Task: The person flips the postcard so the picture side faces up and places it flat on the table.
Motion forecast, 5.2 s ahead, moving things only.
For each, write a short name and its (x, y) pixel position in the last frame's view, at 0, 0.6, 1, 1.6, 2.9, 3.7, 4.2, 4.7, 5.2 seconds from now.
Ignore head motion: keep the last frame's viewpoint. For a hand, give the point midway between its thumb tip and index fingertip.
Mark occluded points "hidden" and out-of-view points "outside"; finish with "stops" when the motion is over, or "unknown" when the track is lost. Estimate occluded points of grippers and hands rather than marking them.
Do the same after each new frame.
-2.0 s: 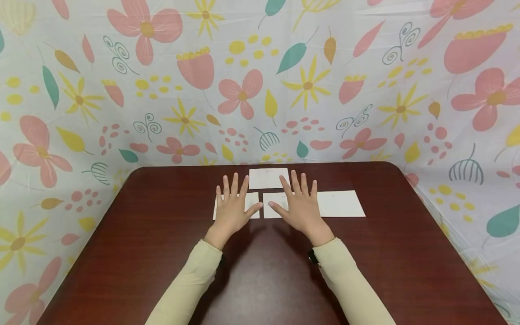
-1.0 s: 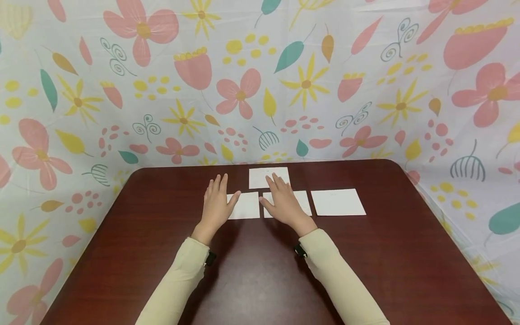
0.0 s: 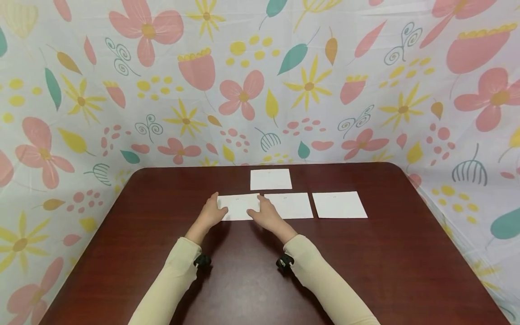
white postcard with small text: (239, 207) (239, 207) (239, 208) (236, 202) (233, 191) (233, 189) (233, 192) (234, 195) (234, 200)
left hand: (230, 200) (230, 201) (229, 201) (225, 199) (221, 187) (219, 187) (220, 194) (223, 194) (222, 198)
right hand: (262, 202) (261, 204) (262, 204) (265, 198) (263, 191) (263, 189) (264, 194) (266, 196) (266, 200)

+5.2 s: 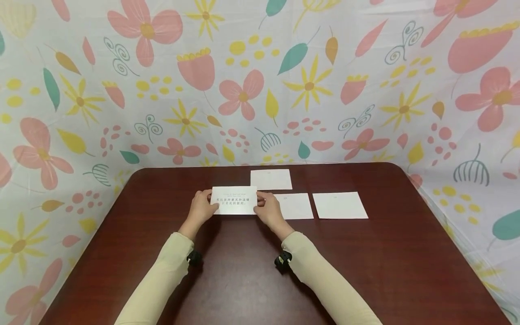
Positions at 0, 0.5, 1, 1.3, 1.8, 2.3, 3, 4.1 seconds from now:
left hand: (222, 198) (221, 204) (222, 210) (223, 209) (225, 203) (248, 198) (272, 200) (273, 203)
right hand: (265, 200) (263, 205) (263, 206) (262, 207) (261, 207) (273, 200) (306, 197) (312, 202)

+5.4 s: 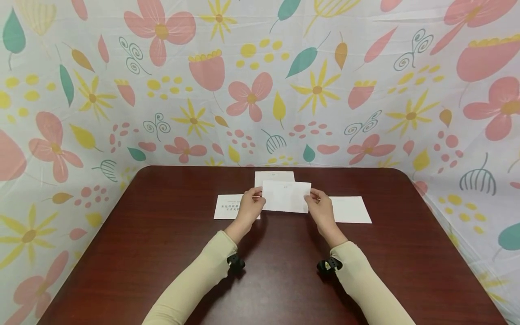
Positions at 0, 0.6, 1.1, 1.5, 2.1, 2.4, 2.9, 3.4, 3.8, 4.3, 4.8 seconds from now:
white postcard with large black characters: (286, 197) (287, 195) (286, 195) (286, 196) (288, 199) (287, 204) stops
left hand: (272, 195) (272, 191) (272, 193) (271, 198) (275, 202) (276, 207) (279, 210) (280, 210) (286, 208) (309, 208) (329, 211)
right hand: (317, 193) (318, 190) (318, 193) (317, 198) (320, 200) (320, 204) (319, 208) (317, 208) (320, 205) (348, 198) (370, 205)

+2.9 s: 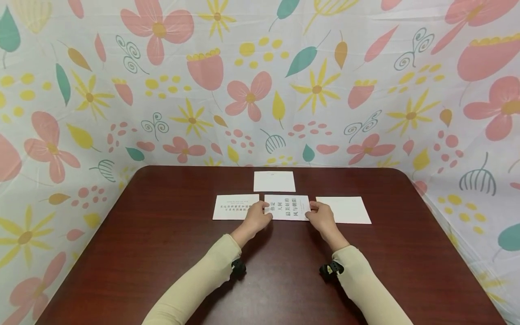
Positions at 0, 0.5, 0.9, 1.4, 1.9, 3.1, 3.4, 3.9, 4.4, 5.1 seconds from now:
white postcard with faint handwriting: (344, 209) (344, 209) (344, 209) (344, 209) (340, 210) (336, 204) (334, 200) (335, 196) (333, 194) (335, 198)
left hand: (278, 210) (279, 210) (285, 208) (309, 208) (329, 211) (324, 208) (320, 205) (321, 201) (322, 199) (326, 201)
right hand: (319, 208) (316, 208) (320, 205) (347, 198) (369, 205) (367, 199) (366, 195) (367, 188) (371, 189) (370, 199)

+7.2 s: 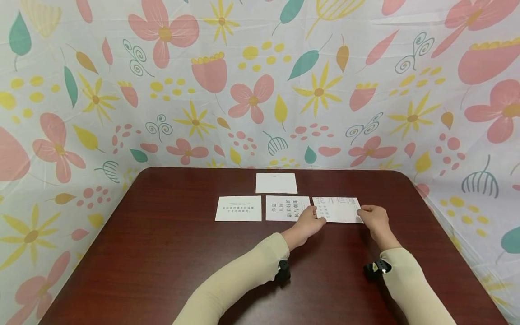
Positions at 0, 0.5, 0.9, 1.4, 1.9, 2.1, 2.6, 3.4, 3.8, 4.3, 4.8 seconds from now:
postcard with red characters: (276, 183) (276, 183) (276, 183) (276, 183) (276, 183) (277, 182) (278, 183) (280, 183) (281, 182) (279, 175) (281, 174)
left hand: (329, 214) (329, 212) (312, 198) (276, 179) (263, 178) (264, 178) (265, 178) (264, 175) (262, 175) (267, 174) (268, 169)
right hand: (369, 211) (368, 209) (351, 195) (320, 181) (307, 180) (306, 180) (307, 180) (310, 177) (311, 177) (308, 171) (311, 169)

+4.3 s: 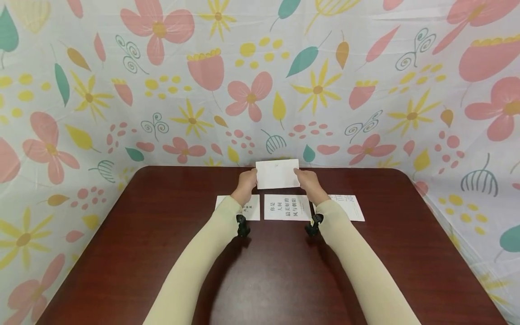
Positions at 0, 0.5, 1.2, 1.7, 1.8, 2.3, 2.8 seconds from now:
left hand: (265, 172) (267, 168) (268, 172) (270, 179) (270, 180) (272, 183) unknown
right hand: (307, 170) (310, 168) (307, 175) (311, 179) stops

